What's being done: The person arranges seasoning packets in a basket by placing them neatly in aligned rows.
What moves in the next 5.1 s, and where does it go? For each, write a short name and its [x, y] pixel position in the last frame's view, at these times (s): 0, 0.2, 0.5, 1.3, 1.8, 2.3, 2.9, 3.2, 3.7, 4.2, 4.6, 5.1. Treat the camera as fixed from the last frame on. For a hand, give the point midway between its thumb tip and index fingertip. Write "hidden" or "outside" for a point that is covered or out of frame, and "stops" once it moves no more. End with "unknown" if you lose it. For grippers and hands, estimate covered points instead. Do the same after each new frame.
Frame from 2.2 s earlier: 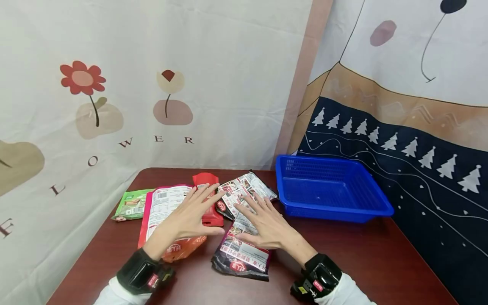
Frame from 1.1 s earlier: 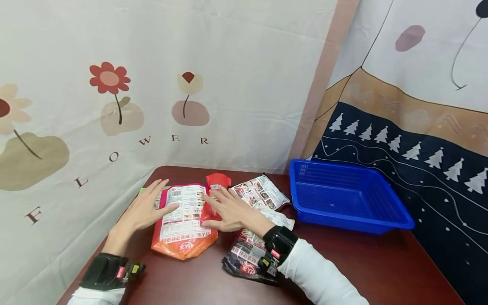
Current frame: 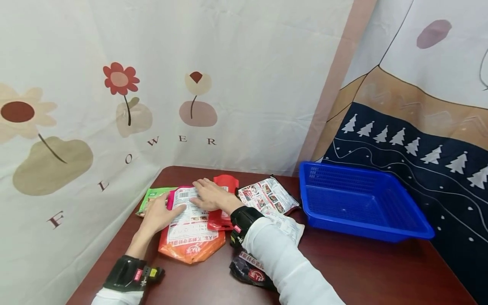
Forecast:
orange-red seasoning pouch: [191, 225] [190, 223] [191, 226] [182, 232] [190, 221] [226, 206] [254, 212] [255, 215] [260, 209] [272, 183] [274, 178] [268, 177]
left hand: [175, 200] [176, 200] [172, 200] [167, 194] [177, 179] [215, 167] [245, 172] [246, 174] [251, 177] [243, 170] [242, 169] [238, 168]
right hand: [191, 192] [192, 193] [196, 190] [195, 189] [209, 176] [249, 173] [282, 180] [282, 182] [292, 177] [319, 166] [320, 167] [313, 167]

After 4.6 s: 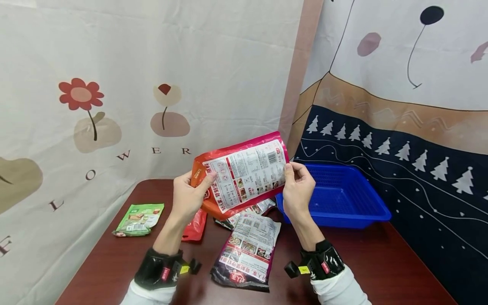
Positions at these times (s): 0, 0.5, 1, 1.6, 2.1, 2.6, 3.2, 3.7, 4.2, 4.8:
orange-red seasoning pouch: [241, 175] [235, 174] [228, 186] [227, 208] [225, 213] [226, 213] [230, 210] [235, 184] [246, 170] [246, 169]
left hand: [215, 173] [210, 172] [204, 184] [214, 202] [215, 205] [216, 205] [216, 188] [206, 165] [233, 182] [241, 189]
right hand: [287, 164] [281, 164] [277, 159] [242, 192] [236, 204] [238, 202] [244, 196] [263, 175] [275, 165] [276, 165]

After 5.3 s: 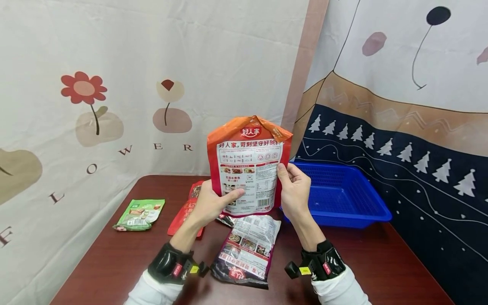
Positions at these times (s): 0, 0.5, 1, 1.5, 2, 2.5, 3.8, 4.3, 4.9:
orange-red seasoning pouch: [249, 167] [248, 167] [241, 159] [242, 155] [254, 164] [260, 164] [271, 155] [305, 147] [343, 138]
left hand: [243, 186] [242, 185] [236, 178] [230, 172] [234, 176] [244, 179] [264, 194] [265, 195] [291, 209]
right hand: [278, 164] [277, 164] [276, 158] [257, 171] [248, 177] [255, 177] [282, 162] [317, 152] [357, 146]

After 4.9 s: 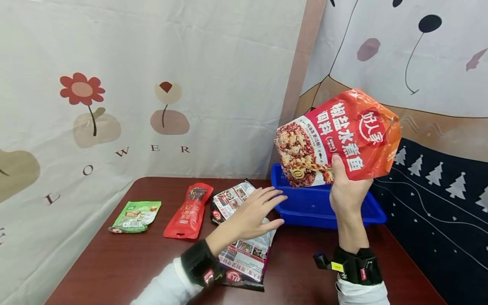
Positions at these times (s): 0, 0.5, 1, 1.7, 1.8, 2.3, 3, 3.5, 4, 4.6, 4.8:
orange-red seasoning pouch: [338, 140] [349, 135] [346, 134] [337, 143] [338, 145] [335, 155] [330, 169] [322, 178] [321, 180] stops
blue plastic basket: [324, 198] [324, 198] [321, 198] [310, 199] [308, 199] [296, 200] [291, 201] stops
left hand: [287, 210] [300, 216] [295, 218] [286, 219] [285, 220] [273, 222] [267, 224] stops
right hand: [351, 147] [352, 147] [351, 147] [342, 153] [343, 154] [341, 160] [337, 175] [329, 180] [328, 182] stops

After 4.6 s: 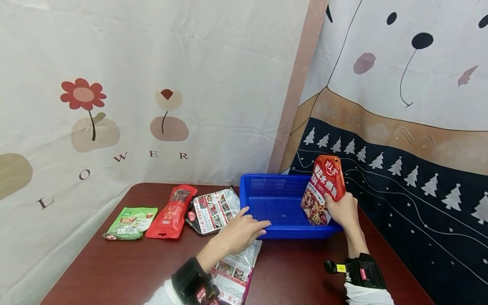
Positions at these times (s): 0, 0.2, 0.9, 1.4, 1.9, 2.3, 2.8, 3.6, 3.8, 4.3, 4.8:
left hand: [270, 230] [270, 230] [270, 231] [270, 231] [270, 230] [270, 231] [267, 227] [229, 209] [222, 211] [220, 219] [223, 225]
right hand: [332, 192] [333, 193] [333, 187] [343, 179] [351, 176] [350, 171] [329, 171] [293, 186] [274, 204] [253, 245] [257, 261]

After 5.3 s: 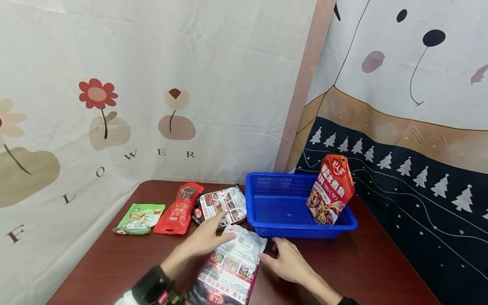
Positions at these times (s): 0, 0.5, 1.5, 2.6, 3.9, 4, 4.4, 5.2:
black, purple and white seasoning pouch: [230, 266] [229, 266] [226, 268] [219, 254] [258, 203] [259, 203] [251, 205] [255, 221]
left hand: [231, 224] [231, 233] [226, 240] [219, 221] [240, 179] [241, 181] [239, 180] [250, 203]
right hand: [265, 254] [261, 251] [254, 249] [254, 236] [281, 179] [282, 179] [281, 183] [254, 203]

